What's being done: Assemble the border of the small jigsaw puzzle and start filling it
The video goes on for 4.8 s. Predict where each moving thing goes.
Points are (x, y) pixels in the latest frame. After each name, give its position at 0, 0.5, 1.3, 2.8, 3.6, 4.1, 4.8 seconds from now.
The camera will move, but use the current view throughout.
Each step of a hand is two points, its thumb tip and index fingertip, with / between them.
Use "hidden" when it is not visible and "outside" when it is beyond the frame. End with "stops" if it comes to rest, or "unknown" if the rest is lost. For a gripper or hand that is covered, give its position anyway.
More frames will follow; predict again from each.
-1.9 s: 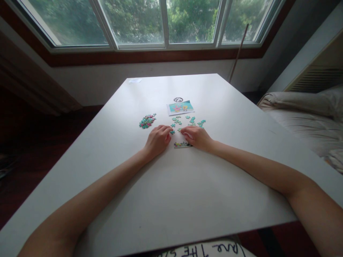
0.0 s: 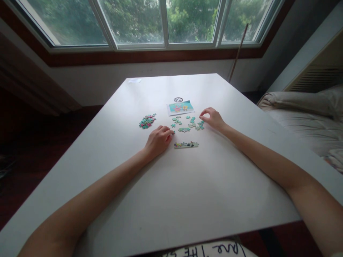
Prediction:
left hand: (171, 135)/(174, 134) (170, 136)/(173, 135) (170, 135)/(173, 134) (159, 133)/(165, 130) (161, 134)/(168, 132) (167, 137)/(174, 135) (165, 135)/(170, 134)
right hand: (201, 117)/(200, 117) (200, 125)/(199, 124) (201, 120)/(200, 120) (205, 113)/(203, 116) (205, 114)/(203, 116) (205, 114)/(203, 117) (201, 117)/(201, 118)

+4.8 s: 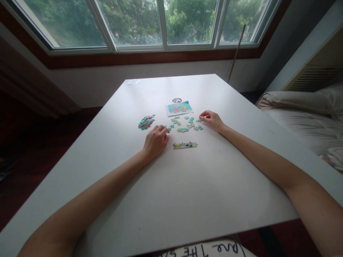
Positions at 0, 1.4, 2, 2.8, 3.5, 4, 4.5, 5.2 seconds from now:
left hand: (165, 135)/(170, 134) (170, 139)/(181, 136) (167, 139)/(181, 135) (168, 139)/(181, 135) (166, 139)/(180, 133) (168, 137)/(176, 131) (163, 134)/(168, 128) (162, 134)/(167, 128)
right hand: (200, 117)/(200, 118) (197, 125)/(195, 121) (197, 123)/(195, 121) (196, 122)/(193, 119) (195, 128)/(190, 123) stops

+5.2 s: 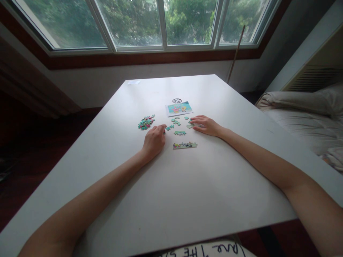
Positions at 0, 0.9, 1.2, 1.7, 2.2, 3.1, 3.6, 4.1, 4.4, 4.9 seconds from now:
left hand: (161, 135)/(166, 128) (165, 137)/(173, 134) (167, 138)/(175, 137) (166, 138)/(176, 136) (168, 138)/(179, 132) (170, 138)/(180, 137) (168, 138)/(177, 140) (169, 138)/(179, 135) stops

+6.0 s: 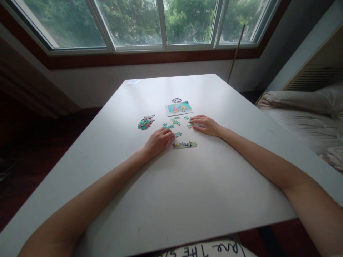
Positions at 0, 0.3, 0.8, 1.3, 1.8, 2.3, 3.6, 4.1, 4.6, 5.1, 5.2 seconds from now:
right hand: (194, 128)/(190, 124) (194, 128)/(189, 124) (194, 127)/(189, 124) (194, 127)/(189, 124) (195, 128)/(189, 127) (192, 131)/(188, 132) (191, 130)/(190, 130) (194, 126)/(192, 129) (193, 127)/(189, 127) (194, 123)/(190, 120) (193, 124)/(192, 122)

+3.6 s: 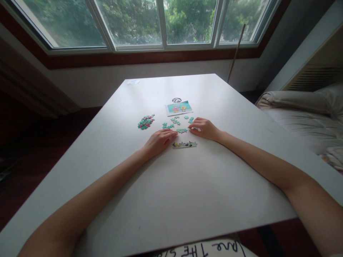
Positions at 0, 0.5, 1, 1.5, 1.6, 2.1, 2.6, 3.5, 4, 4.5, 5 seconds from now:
right hand: (191, 130)/(189, 131) (194, 127)/(191, 129) (192, 127)/(188, 128) (194, 123)/(190, 120) (193, 124)/(192, 122) (195, 123)/(191, 123) (195, 121)/(193, 121) (194, 125)/(189, 127) (193, 126)/(188, 128) (192, 123)/(196, 123) (191, 127)/(196, 127)

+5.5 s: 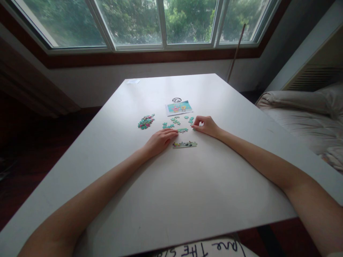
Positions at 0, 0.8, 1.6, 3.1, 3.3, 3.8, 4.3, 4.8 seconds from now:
long multicolored puzzle border strip: (185, 145) (185, 145) (185, 145) (185, 145) (183, 142) (191, 142) stops
left hand: (172, 137)/(180, 136) (171, 137)/(179, 136) (167, 137)/(177, 134) (175, 143)/(172, 141) (173, 138)/(170, 138) (173, 143)/(171, 141) (172, 143)/(169, 142) (173, 143)/(176, 143)
right hand: (192, 126)/(196, 127) (194, 120)/(196, 118) (190, 123)/(190, 118) (182, 138)/(177, 137) (179, 142)/(175, 137) (185, 141)/(179, 137) (183, 138)/(179, 134) (200, 117)/(198, 116)

